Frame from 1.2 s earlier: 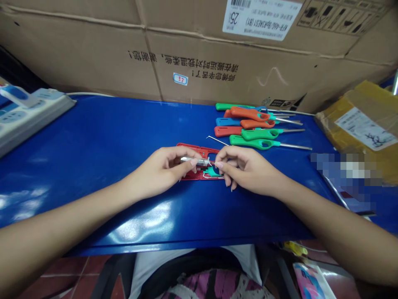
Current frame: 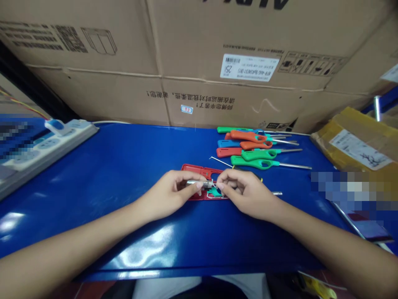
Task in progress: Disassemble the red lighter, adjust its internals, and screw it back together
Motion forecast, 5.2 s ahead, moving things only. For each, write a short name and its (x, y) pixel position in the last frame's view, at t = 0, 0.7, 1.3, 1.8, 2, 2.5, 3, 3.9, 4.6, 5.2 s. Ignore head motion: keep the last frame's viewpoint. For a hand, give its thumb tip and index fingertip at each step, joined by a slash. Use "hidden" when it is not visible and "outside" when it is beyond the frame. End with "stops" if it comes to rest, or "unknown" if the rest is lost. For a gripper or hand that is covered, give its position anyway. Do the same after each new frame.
clear lighter fuel tank: (198, 184) (199, 185) (200, 186) (201, 184) (201, 185) (201, 184) (200, 185) (193, 193) hidden hidden
left hand: (207, 186)/(209, 186) (207, 187)/(210, 187) (208, 189)/(214, 187) (208, 189)/(214, 183) (209, 189)/(214, 182) (204, 188)/(213, 180) (202, 190)/(210, 185) (196, 197)/(199, 197) (204, 204)/(216, 196) (206, 200)/(214, 197)
right hand: (216, 187)/(219, 191) (216, 187)/(219, 191) (219, 186)/(219, 193) (218, 186)/(218, 191) (220, 187)/(217, 188) (221, 187)/(219, 185) (219, 188)/(218, 190) (216, 213)/(202, 199) (232, 195)/(226, 193) (230, 196)/(228, 196)

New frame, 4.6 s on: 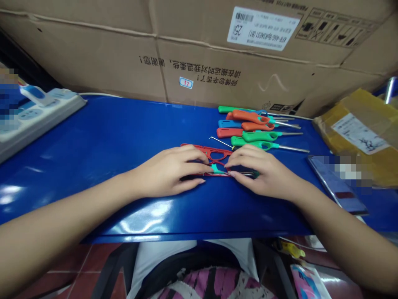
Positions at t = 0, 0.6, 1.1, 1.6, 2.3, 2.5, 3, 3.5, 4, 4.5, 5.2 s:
right hand: (231, 172)/(224, 170) (228, 174)/(226, 174) (227, 172)/(226, 174) (228, 174)/(228, 175) (232, 181)/(232, 185) (233, 178)/(230, 180) (234, 177)/(231, 179) stops

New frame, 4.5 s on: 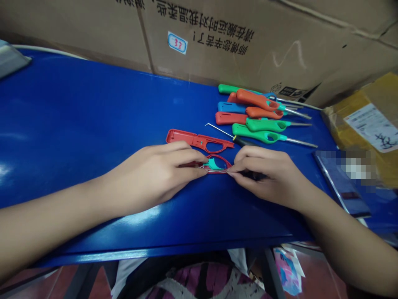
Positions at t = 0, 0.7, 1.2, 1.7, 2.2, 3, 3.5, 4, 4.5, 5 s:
red lighter cover half: (200, 140) (200, 140) (200, 140) (200, 140) (200, 140) (200, 140) (198, 139) (204, 135) (203, 145) (204, 158)
left hand: (195, 177)/(210, 173) (196, 176)/(208, 173) (196, 175)/(208, 173) (197, 176)/(209, 173) (199, 175)/(207, 171) (186, 164)/(183, 166) (177, 175)/(186, 166) (184, 154)/(188, 150) (188, 157)/(197, 136) (192, 171)/(199, 155)
right hand: (235, 174)/(229, 178) (234, 172)/(229, 176) (232, 170)/(227, 175) (232, 168)/(227, 174) (232, 164)/(233, 171) (236, 165)/(231, 169) (236, 150)/(232, 152) (225, 144)/(222, 144) (230, 151)/(223, 140) (222, 171)/(217, 155)

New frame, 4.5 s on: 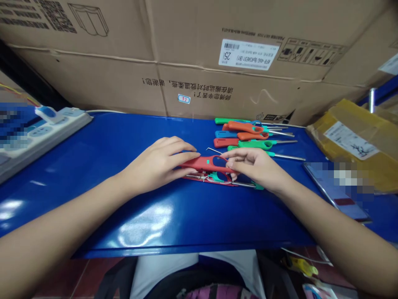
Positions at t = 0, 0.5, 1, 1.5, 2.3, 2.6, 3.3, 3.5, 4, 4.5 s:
red lighter cover half: (205, 164) (208, 174) (207, 175) (206, 177) (207, 175) (207, 176) stops
left hand: (194, 172)/(200, 157) (198, 183)/(202, 171) (191, 180)/(200, 170) (193, 184)/(200, 176) (196, 183)/(200, 173) (196, 182)/(201, 171) (197, 185)/(202, 175) (195, 184)/(202, 174) (195, 184)/(200, 173) (196, 186)/(201, 176)
right hand: (225, 166)/(220, 158) (222, 183)/(217, 171) (220, 184)/(216, 173) (218, 188)/(214, 175) (219, 183)/(215, 173) (219, 185)/(216, 174) (221, 188)/(219, 176) (220, 188)/(217, 176) (219, 185)/(216, 173) (218, 188)/(217, 176)

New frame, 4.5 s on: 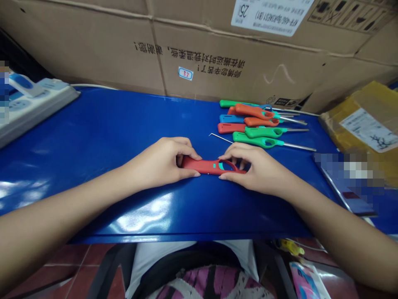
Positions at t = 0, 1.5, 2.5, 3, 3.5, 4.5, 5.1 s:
red lighter cover half: (211, 166) (210, 150) (202, 144) stops
left hand: (197, 174)/(203, 163) (202, 155)/(201, 148) (201, 174)/(214, 167) (203, 173)/(213, 167) (201, 174)/(212, 162) (200, 171)/(205, 164) (202, 171)/(206, 165)
right hand: (220, 177)/(220, 164) (226, 160)/(221, 145) (221, 169)/(219, 162) (222, 168)/(227, 172) (237, 171)/(236, 172) (246, 168)/(248, 172) (249, 167)/(250, 174)

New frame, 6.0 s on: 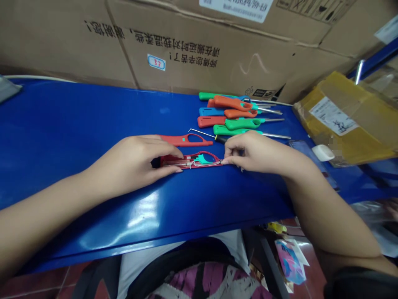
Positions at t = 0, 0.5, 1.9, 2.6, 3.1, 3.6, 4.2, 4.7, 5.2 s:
red lighter cover half: (182, 140) (182, 140) (186, 136) (189, 145) (193, 158) (194, 161) (192, 160) (193, 161) (193, 154)
left hand: (182, 169)/(183, 162) (176, 168)/(180, 164) (164, 141)/(174, 134) (180, 169)/(180, 146) (181, 173)/(184, 158) (178, 171)/(181, 157) (179, 174)/(181, 160) (178, 172)/(178, 160) (179, 163)/(174, 157)
right hand: (224, 162)/(231, 165) (220, 161)/(232, 164) (211, 143)/(215, 142) (218, 136)/(219, 130) (225, 169)/(225, 162) (226, 167)/(231, 164) (224, 162)/(225, 165) (223, 164)/(227, 163) (213, 164)/(222, 160)

